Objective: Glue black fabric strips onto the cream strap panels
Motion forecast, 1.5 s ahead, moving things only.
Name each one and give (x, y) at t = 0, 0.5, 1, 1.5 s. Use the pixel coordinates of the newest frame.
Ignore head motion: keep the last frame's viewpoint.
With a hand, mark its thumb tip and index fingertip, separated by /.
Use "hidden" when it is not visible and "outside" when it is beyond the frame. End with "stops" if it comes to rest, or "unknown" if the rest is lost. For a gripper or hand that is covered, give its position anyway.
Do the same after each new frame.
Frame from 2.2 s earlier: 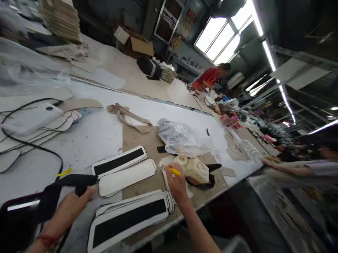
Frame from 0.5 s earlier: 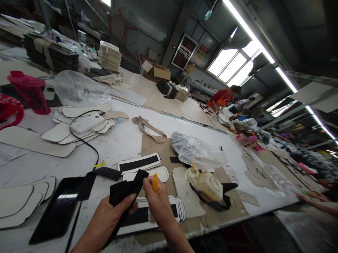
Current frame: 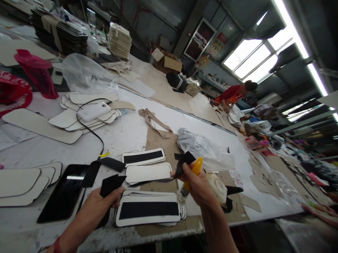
yellow-handled glue brush: (191, 179) (197, 164) (139, 172) (134, 169)
bundle of black fabric strips: (109, 193) (116, 179) (120, 170) (120, 170)
black fabric strip: (184, 164) (191, 172) (145, 177) (142, 177)
right hand: (183, 163)/(185, 168) (195, 165)/(193, 166) (141, 173)/(140, 173) (134, 170)/(135, 172)

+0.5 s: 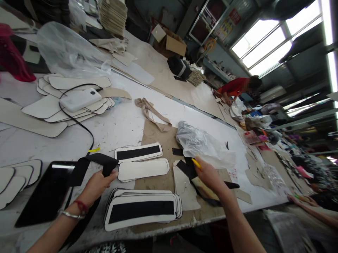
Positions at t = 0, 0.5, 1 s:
yellow-handled glue brush: (197, 164) (133, 169) (128, 166)
bundle of black fabric strips: (104, 180) (111, 168) (111, 168)
black fabric strip: (189, 172) (139, 175) (136, 175)
right hand: (194, 164)/(192, 165) (135, 170)/(134, 170) (127, 168)/(129, 169)

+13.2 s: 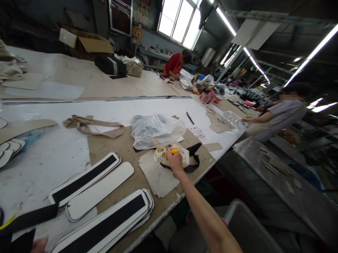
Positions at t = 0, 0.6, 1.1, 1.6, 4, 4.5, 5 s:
yellow-handled glue brush: (172, 152) (151, 164) (89, 194) (101, 187) (107, 178) (85, 197) (105, 175)
bundle of black fabric strips: hidden (43, 226) (53, 220) (52, 220) (29, 228) (48, 224) outside
right hand: (168, 148)/(166, 150) (147, 162)/(149, 162) (82, 193)/(87, 194) (96, 188)/(96, 188) (104, 175)/(104, 178) (81, 194)/(83, 196) (95, 176)/(96, 182)

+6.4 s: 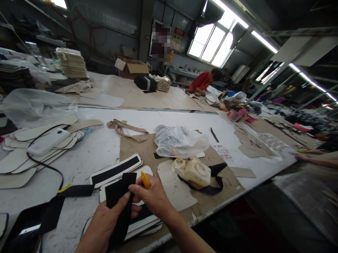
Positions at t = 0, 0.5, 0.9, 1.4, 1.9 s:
yellow-handled glue brush: (146, 181) (148, 181) (157, 179) (175, 157) (121, 182)
bundle of black fabric strips: (116, 200) (113, 201) (124, 204) (71, 200) (80, 194)
black fabric strip: (126, 193) (128, 193) (139, 192) (165, 165) (127, 188)
left hand: (133, 191)/(134, 192) (131, 192)/(130, 192) (139, 200)/(140, 205) (94, 194)/(89, 199) (97, 193)/(86, 206)
right hand: (131, 186)/(137, 187) (135, 182)/(139, 188) (148, 170)/(151, 175) (161, 158)/(164, 163) (118, 186)/(121, 186)

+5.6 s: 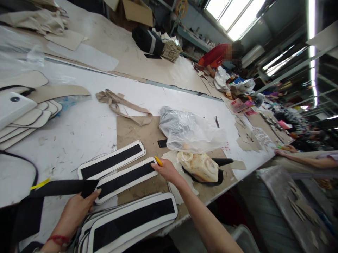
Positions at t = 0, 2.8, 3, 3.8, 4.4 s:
yellow-handled glue brush: (160, 163) (197, 222) (198, 233) (191, 248) outside
black fabric strip: (127, 179) outside outside outside outside
cream strap panel: (127, 179) outside outside outside outside
right hand: (154, 164)/(158, 169) (182, 224)/(177, 221) (181, 233)/(181, 233) (171, 230)/(177, 238) outside

